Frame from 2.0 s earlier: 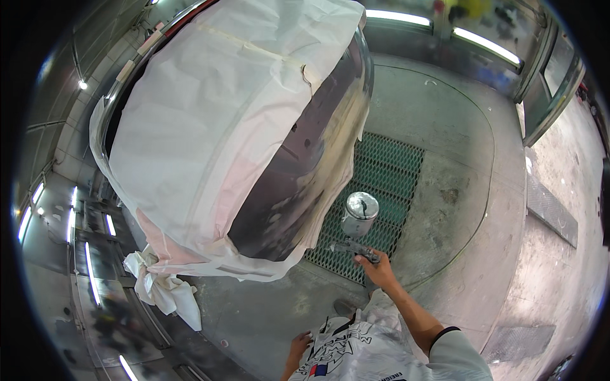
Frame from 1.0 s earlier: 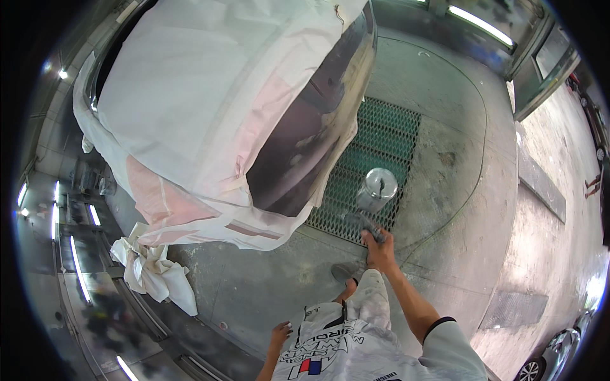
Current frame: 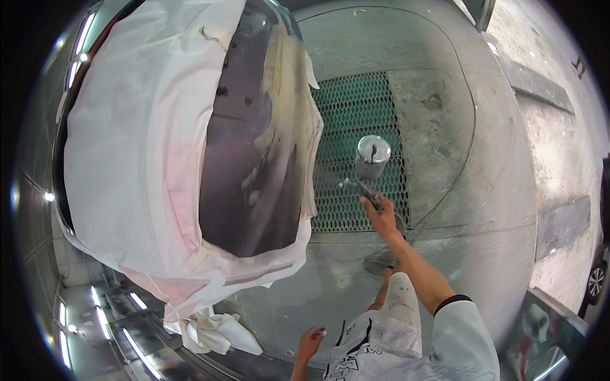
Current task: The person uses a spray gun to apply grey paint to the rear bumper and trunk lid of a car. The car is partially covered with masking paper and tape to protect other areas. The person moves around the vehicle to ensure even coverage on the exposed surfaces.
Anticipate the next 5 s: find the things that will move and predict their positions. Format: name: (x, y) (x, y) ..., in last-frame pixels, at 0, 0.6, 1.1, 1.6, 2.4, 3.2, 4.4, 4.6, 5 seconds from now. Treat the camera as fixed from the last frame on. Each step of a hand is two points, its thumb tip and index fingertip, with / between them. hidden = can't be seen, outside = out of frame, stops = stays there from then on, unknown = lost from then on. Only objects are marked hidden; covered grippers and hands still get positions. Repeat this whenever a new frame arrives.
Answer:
metal spray gun with paint cup: (368, 172) (372, 201) (385, 176) (382, 186) (391, 178) (366, 90) (332, 123) (334, 138) (297, 223)
green air hose: (462, 167) (455, 161) (457, 155) (458, 150) (467, 112) (457, 56) (442, 60) (442, 80) (448, 123)
left hand: (325, 332)/(322, 326) (277, 176)/(267, 143) (277, 188)/(276, 158) (290, 212)/(296, 180) (313, 217)/(317, 201) (359, 289)/(361, 289) (361, 289)/(365, 284) (369, 291)/(374, 286) (373, 310)/(377, 306)
right hand: (363, 201)/(365, 189) (374, 231)/(372, 217) (386, 204)/(386, 195) (382, 214)/(382, 204) (392, 205)/(391, 198) (368, 121)/(371, 127) (350, 160)/(357, 168) (345, 178)/(349, 181) (318, 259)/(317, 249)

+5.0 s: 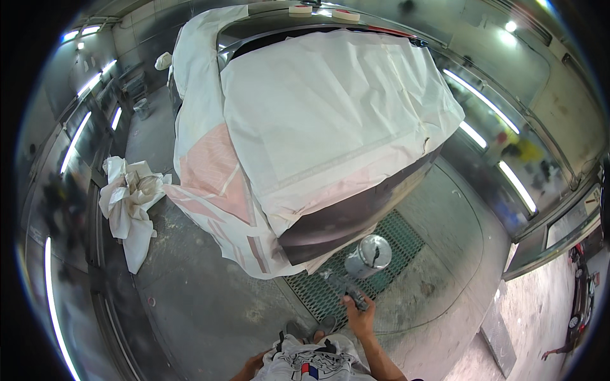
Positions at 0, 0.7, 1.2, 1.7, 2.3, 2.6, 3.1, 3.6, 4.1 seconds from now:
metal spray gun with paint cup: (360, 271) (354, 260) (424, 247) (421, 226) (433, 222) (434, 230) (429, 245) (383, 264) (410, 274)
green air hose: (457, 297) (447, 320) (462, 323) (467, 311) (479, 298) (479, 287) (482, 276) (473, 284) (469, 294)
left hand: (272, 353)/(273, 353) (261, 333)/(262, 335) (275, 322)/(274, 326) (284, 323)/(282, 328) (297, 326)/(295, 332) (299, 337)/(297, 342) (297, 346)/(296, 351) (286, 353)/(286, 356) (278, 362)/(278, 364)
right hand: (349, 295)/(349, 290) (343, 287)/(348, 274) (402, 262)/(408, 256) (408, 251)/(406, 244) (422, 241)/(421, 236) (419, 248)/(422, 242) (416, 262)/(412, 264) (372, 287)/(372, 281) (387, 287)/(386, 286)

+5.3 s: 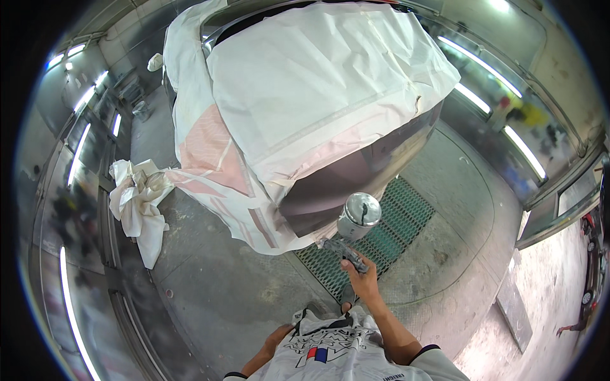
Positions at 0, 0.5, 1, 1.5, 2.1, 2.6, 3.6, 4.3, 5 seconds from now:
metal spray gun with paint cup: (352, 231) (345, 239) (422, 243) (356, 256) (376, 245) (372, 242) (451, 212) (535, 171) (431, 190)
green air hose: (470, 264) (467, 263) (459, 276) (455, 273) (451, 280) (455, 278) (411, 275) (433, 293) (428, 290)
left hand: (293, 329)/(294, 331) (280, 341)/(281, 342) (270, 333)/(270, 335) (266, 335)/(264, 335) (267, 334)/(263, 334) (274, 331)/(269, 332) (405, 289)/(399, 289) (342, 344)/(341, 350) (328, 373)/(325, 375)
right hand: (346, 260)/(351, 246) (339, 265)/(341, 257) (398, 252)/(403, 248) (345, 278)/(351, 268) (359, 263)/(365, 257) (358, 261)/(363, 255) (436, 230)/(430, 228) (524, 173)/(520, 174) (431, 212)/(429, 200)

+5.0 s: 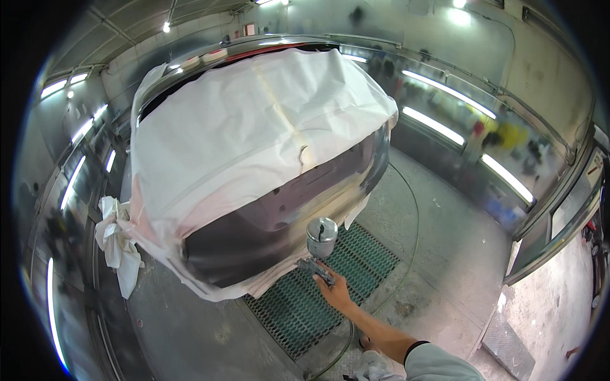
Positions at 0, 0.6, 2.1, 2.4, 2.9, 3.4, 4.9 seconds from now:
metal spray gun with paint cup: (319, 251) (395, 165) (341, 203) (340, 199) (340, 213) (394, 187) (420, 150)
green air hose: (341, 354) (400, 279) (362, 337) (361, 341) (365, 329) (395, 294) (417, 249)
left hand: outside (311, 377)/outside outside outside outside outside (363, 368)/(357, 371)
right hand: (317, 276)/(319, 262) (391, 181)/(392, 176) (339, 228)/(338, 228) (339, 222)/(338, 223) (340, 240)/(340, 236) (390, 206)/(390, 201) (419, 163)/(415, 165)

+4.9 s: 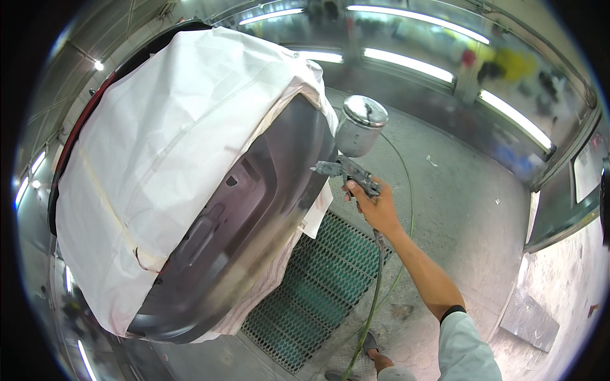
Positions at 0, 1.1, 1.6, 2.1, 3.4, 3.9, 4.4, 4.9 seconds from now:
metal spray gun with paint cup: (354, 148) (383, 151) (351, 227) (385, 191) (235, 352) (304, 295) (365, 219) (322, 271)
green air hose: (370, 317) (379, 307) (378, 339) (360, 323) outside (321, 379) (342, 332) (316, 367)
right hand: (351, 181)/(348, 181) (374, 174)/(374, 174) (351, 260)/(348, 249) (374, 211)/(376, 207) (241, 372)/(238, 361) (298, 318)/(301, 306) (354, 238)/(357, 235) (316, 288)/(317, 288)

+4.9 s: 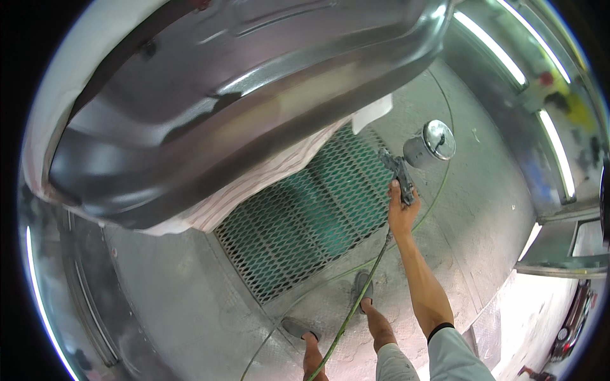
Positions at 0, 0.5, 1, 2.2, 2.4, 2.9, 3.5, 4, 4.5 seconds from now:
metal spray gun with paint cup: (415, 159) (279, 227) (184, 260) (312, 220) (415, 168) (491, 111) (395, 170) (246, 246) (467, 123)
green air hose: (353, 310) (263, 351) (246, 358) (315, 338) (356, 311) (436, 246) (343, 323) (299, 352) (390, 298)
left hand: outside outside outside outside outside (334, 364)/(325, 369) outside outside outside
right hand: (397, 181)/(393, 183) (264, 258)/(273, 243) (187, 291)/(185, 276) (287, 265)/(298, 241) (387, 203)/(395, 188) (477, 124)/(474, 126) (360, 217)/(371, 199) (236, 298)/(239, 269) (447, 153)/(440, 157)

